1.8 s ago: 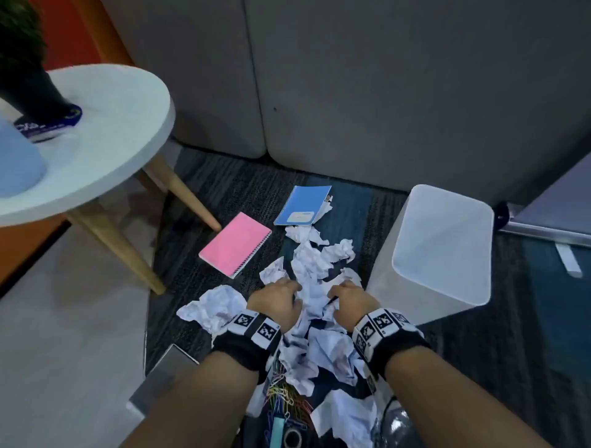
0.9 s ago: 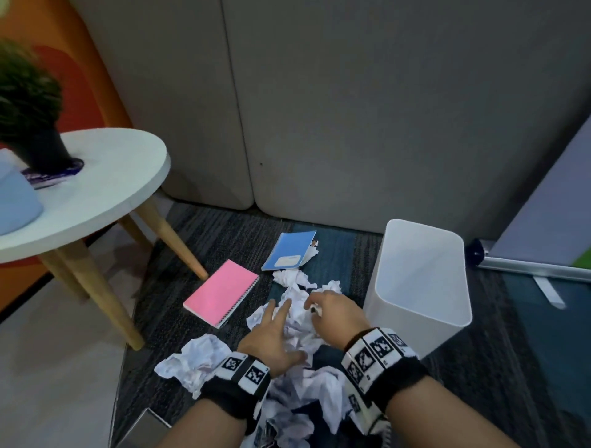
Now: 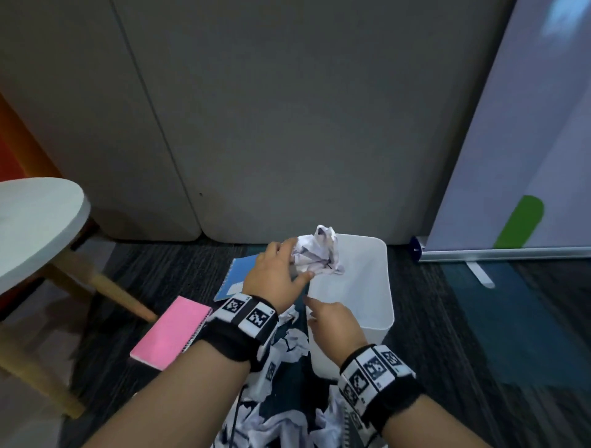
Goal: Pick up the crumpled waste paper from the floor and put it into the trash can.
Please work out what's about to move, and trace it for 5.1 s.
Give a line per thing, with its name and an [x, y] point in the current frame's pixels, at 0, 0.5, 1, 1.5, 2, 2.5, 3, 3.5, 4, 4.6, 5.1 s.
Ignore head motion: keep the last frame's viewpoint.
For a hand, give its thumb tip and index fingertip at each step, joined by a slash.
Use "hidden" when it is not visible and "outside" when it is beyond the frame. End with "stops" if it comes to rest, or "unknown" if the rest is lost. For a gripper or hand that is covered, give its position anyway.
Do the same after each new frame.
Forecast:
crumpled white paper: [275, 428] [275, 428] [275, 428] [281, 437] [266, 377] [235, 310] [310, 253] [329, 318] stops
crumpled white paper: hidden hidden hidden hidden [235, 418] [235, 418] hidden hidden hidden [237, 417] [237, 383]
left hand: [312, 269]/[297, 238] [322, 284]/[317, 263] [265, 346]/[268, 337] [242, 446]/[251, 419] [239, 378]/[240, 382] [214, 297]/[217, 300] [296, 296]/[273, 257] [301, 311]/[299, 282] [268, 312]/[272, 303] [233, 432]/[218, 407] [229, 402]/[217, 389]
right hand: [317, 319]/[300, 295] [308, 329]/[303, 330] [273, 329]/[269, 325] [258, 340]/[250, 336] [256, 353]/[248, 330] [244, 318]/[238, 284] [320, 247]/[332, 252] [352, 289]/[349, 275] [293, 290]/[289, 282] [239, 357]/[235, 350] [248, 374]/[244, 350]

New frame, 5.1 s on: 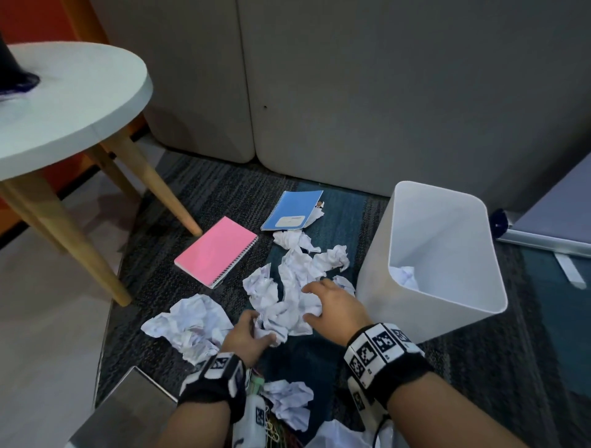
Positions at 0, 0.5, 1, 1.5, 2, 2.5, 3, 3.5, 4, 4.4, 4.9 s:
crumpled white paper: [286, 317] [300, 250] [421, 187] [410, 272] [410, 272] [410, 272] [410, 272] [410, 272] [410, 272] hidden hidden
crumpled white paper: hidden hidden hidden hidden hidden [227, 362] [241, 309] [284, 249] [419, 185] [439, 251] [451, 246]
left hand: [275, 333]/[262, 317] [295, 271]/[291, 237] [390, 242]/[373, 220] [390, 251]/[391, 240] [292, 269]/[292, 269] [212, 351]/[204, 326] [210, 304]/[211, 298] [271, 237]/[266, 225] [390, 244]/[377, 229] [394, 247]/[393, 233] [325, 251]/[329, 251]
right hand: [305, 313]/[301, 287] [307, 271]/[306, 238] [420, 211]/[436, 175] [432, 272]/[446, 223] [329, 237]/[326, 226] [273, 289]/[270, 281] [280, 299]/[279, 280] [293, 275]/[298, 230] [408, 220]/[436, 189] [424, 254]/[453, 226] [359, 238]/[363, 219]

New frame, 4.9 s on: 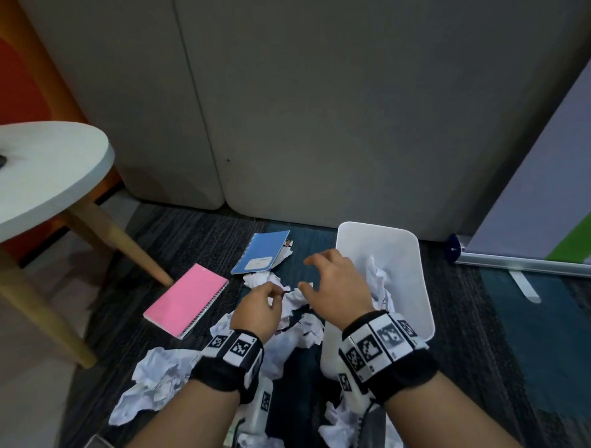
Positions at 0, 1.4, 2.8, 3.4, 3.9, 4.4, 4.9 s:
crumpled white paper: [282, 346] [283, 267] [365, 296] [365, 296] [365, 296] hidden hidden
crumpled white paper: outside outside outside outside [281, 367] [362, 256] [372, 281]
left hand: [278, 293]/[283, 292] [273, 271]/[272, 269] [264, 385]/[265, 373] [262, 447]/[266, 438] [267, 352]/[267, 354] [347, 242]/[351, 244] [349, 295]/[345, 270]
right hand: [301, 280]/[306, 261] [308, 275]/[314, 231] [290, 307]/[287, 294] [292, 305]/[288, 298] [288, 308]/[284, 295] [342, 264]/[357, 227] [357, 296]/[388, 245]

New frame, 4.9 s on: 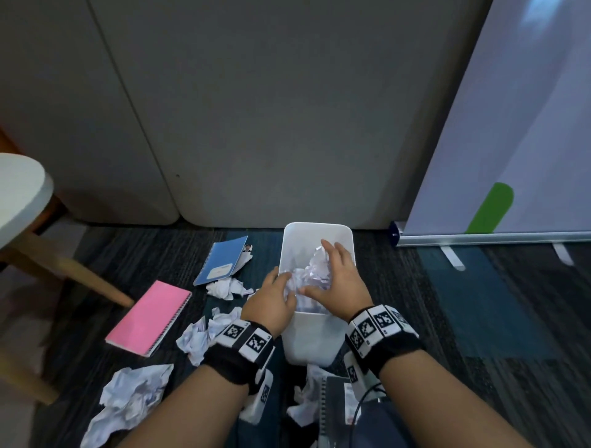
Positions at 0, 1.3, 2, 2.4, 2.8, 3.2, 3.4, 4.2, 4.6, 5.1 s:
crumpled white paper: [307, 397] [309, 395] [248, 293] [294, 232] [302, 264] [323, 276] [323, 276] [323, 276] [323, 276] hidden
crumpled white paper: outside outside outside outside outside outside outside outside [249, 368] [253, 239]
left hand: [295, 288]/[291, 267] [290, 399]/[293, 401] [222, 268]/[226, 277] [284, 238]/[275, 217] [287, 300]/[289, 280] [284, 330]/[278, 298] [276, 358]/[272, 339] outside [236, 368]/[225, 358] [245, 246]/[234, 235]
right hand: [301, 288]/[323, 241] [268, 298]/[268, 281] [249, 320]/[251, 263] [295, 260]/[304, 238] [301, 286]/[307, 246] [278, 292]/[282, 291] [260, 301]/[267, 286] [278, 315]/[271, 305] [264, 310]/[264, 289] [254, 261]/[263, 205]

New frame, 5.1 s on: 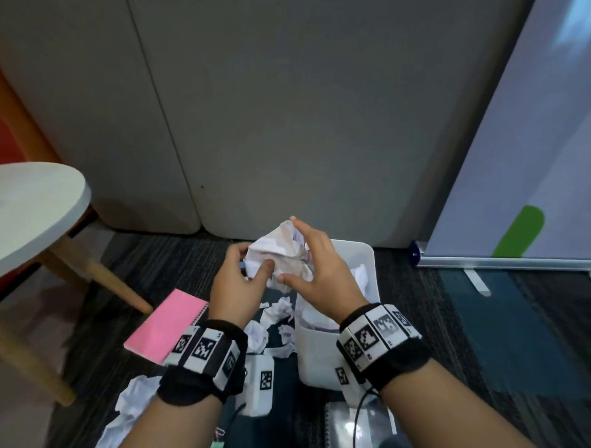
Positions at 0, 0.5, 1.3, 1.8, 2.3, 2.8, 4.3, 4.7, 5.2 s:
crumpled white paper: [279, 253] [325, 265] [318, 281] [334, 292] [334, 292] [334, 292] hidden hidden hidden
large crumpled white paper: [131, 406] [131, 406] [131, 406] [131, 406] [151, 396] [159, 368] [324, 278] [320, 272] [349, 268]
left hand: [269, 259]/[258, 248] [329, 301]/[321, 283] [322, 303]/[324, 287] [228, 303]/[228, 290] [157, 393]/[139, 373] [153, 387]/[152, 383] [329, 303]/[311, 306] [310, 287]/[305, 295] [238, 316]/[240, 309]
right hand: [278, 275]/[289, 220] [340, 269]/[333, 253] [321, 292]/[314, 276] [243, 277]/[237, 264] [193, 352]/[191, 343] [190, 364]/[187, 337] [332, 290]/[329, 284] [326, 286]/[317, 272] [289, 285]/[286, 261]

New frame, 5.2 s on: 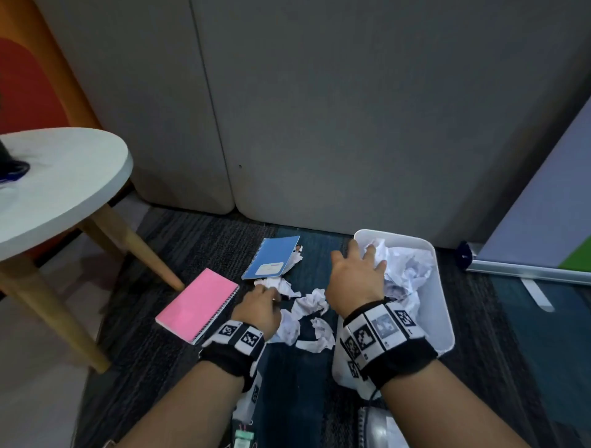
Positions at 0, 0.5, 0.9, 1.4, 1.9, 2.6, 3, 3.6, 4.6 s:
crumpled white paper: [286, 327] [286, 327] [282, 338] [301, 250] [406, 233] [387, 282] [387, 273] [391, 284] [391, 284]
small crumpled white paper: [238, 338] [238, 338] [238, 338] [238, 338] [238, 338] [238, 338] [238, 338] [238, 338] [251, 258]
left hand: [277, 306]/[278, 298] [269, 339]/[273, 316] [266, 324]/[272, 317] [274, 246]/[279, 237] [384, 247]/[393, 216] [380, 303]/[379, 293] [384, 290]/[377, 273] [245, 314]/[249, 301] [246, 282]/[254, 261]
right hand: [339, 280]/[335, 252] [338, 288]/[329, 258] [335, 289]/[328, 262] [327, 267]/[334, 237] [411, 244]/[406, 232] [401, 322]/[391, 299] [376, 299]/[387, 271] [270, 286]/[270, 278] [255, 305]/[259, 248]

